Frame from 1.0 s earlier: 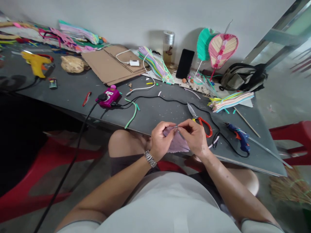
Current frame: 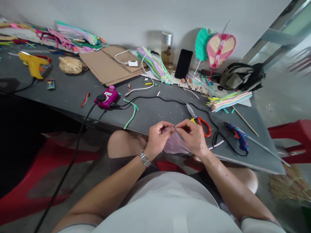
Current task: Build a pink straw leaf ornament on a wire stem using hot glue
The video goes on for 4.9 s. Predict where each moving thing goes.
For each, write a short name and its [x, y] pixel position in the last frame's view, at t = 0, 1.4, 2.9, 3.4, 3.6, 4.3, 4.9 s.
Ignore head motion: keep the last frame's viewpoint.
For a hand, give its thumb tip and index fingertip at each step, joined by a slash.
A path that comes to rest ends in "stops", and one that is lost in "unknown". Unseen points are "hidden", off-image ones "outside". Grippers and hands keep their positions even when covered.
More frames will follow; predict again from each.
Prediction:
pink straw leaf on wire stem: [175, 142] [183, 140] [172, 121] [173, 121] [172, 120] [167, 122] [166, 124]
blue hot glue gun: [239, 136] [239, 136] [239, 136] [239, 136] [239, 136] [181, 106] [172, 107]
left hand: [176, 128]/[174, 127] [172, 118]/[168, 117] [158, 110]/[158, 108] [159, 110]/[159, 108] [160, 109]/[158, 107] [159, 110]/[159, 109] [157, 110]/[158, 112]
right hand: [177, 128]/[176, 130] [195, 135]/[192, 133] [185, 136]/[181, 128] [239, 137]/[248, 142] [236, 137]/[242, 142] [172, 110]/[171, 116] [163, 109]/[165, 112]

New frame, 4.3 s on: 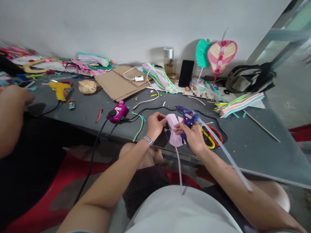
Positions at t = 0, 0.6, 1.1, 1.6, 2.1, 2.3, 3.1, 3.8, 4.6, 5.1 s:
blue hot glue gun: [188, 116] [178, 116] [180, 116] [183, 121] [180, 124] [180, 124] [180, 123] [179, 123] [178, 125] [227, 118]
right hand: [178, 121]/[178, 126] [170, 120]/[172, 122] [172, 119]/[171, 123] [176, 127]/[178, 128] [176, 129]/[178, 127] [176, 128]/[177, 126] [175, 128]/[177, 126] [175, 128]/[177, 127] [176, 130]/[177, 127] [215, 125]/[219, 127]

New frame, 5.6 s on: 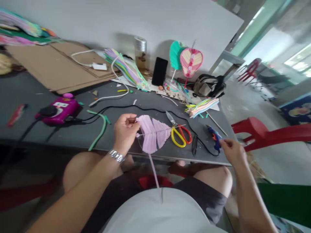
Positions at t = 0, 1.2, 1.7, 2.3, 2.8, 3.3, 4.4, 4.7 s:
pink straw leaf on wire stem: [153, 133] [153, 134] [152, 135] [152, 136] [152, 136] [153, 136] [158, 134] [160, 135]
left hand: [142, 122]/[136, 116] [143, 122]/[141, 123] [143, 122]/[141, 123] [144, 122]/[142, 123] [144, 122]/[143, 123] [145, 122]/[143, 123] [152, 119]/[149, 119] [156, 117]/[152, 120]

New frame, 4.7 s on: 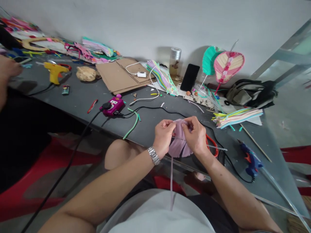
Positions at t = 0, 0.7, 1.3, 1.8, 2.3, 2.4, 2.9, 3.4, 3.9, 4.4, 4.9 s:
pink straw leaf on wire stem: [179, 140] [188, 143] [191, 147] [192, 148] [191, 147] [191, 147] [191, 148] [192, 149] [192, 149] [188, 146] [185, 142]
left hand: [178, 122]/[174, 124] [185, 127]/[181, 128] [190, 134]/[185, 135] [192, 135]/[186, 136] [191, 133]/[186, 135] [191, 134]/[186, 135] [191, 133]/[185, 135] [191, 133]/[185, 135] [190, 133]/[185, 135] [184, 136]/[181, 135] [180, 135]/[177, 134]
right hand: [185, 125]/[184, 123] [187, 125]/[185, 123] [189, 127]/[188, 131] [190, 129]/[191, 131] [188, 128]/[188, 130] [187, 128]/[187, 130] [187, 130]/[187, 131] [186, 130]/[187, 131] [186, 130]/[187, 131] [187, 127]/[186, 123] [180, 167]/[179, 154]

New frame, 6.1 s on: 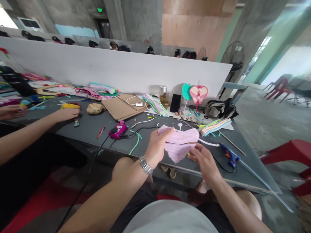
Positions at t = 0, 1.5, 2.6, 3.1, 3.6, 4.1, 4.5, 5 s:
pink straw leaf on wire stem: [179, 142] [177, 159] [174, 160] [173, 159] [172, 160] [171, 160] [171, 160] [171, 157]
left hand: [179, 130]/[175, 131] [177, 152]/[179, 144] [175, 144]/[173, 147] [173, 144]/[172, 145] [172, 143]/[170, 146] [171, 143]/[170, 145] [171, 143]/[170, 145] [170, 142]/[170, 143]
right hand: [191, 148]/[189, 147] [185, 146]/[182, 148] [180, 144]/[181, 150] [180, 144]/[178, 149] [179, 144]/[176, 150] [180, 145]/[176, 150] [182, 146]/[176, 150] [186, 145]/[181, 146]

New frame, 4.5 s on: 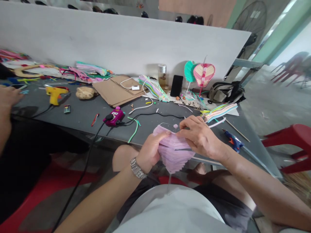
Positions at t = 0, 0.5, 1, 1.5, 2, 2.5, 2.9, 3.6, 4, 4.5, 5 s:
right hand: [185, 134]/[179, 139] [190, 133]/[184, 134] [187, 134]/[181, 135] [185, 135]/[177, 136] [182, 135]/[176, 138] [184, 132]/[184, 137] [178, 134]/[178, 138] [179, 135]/[180, 141] [181, 137]/[182, 144] [181, 139]/[181, 145] [182, 141]/[183, 147]

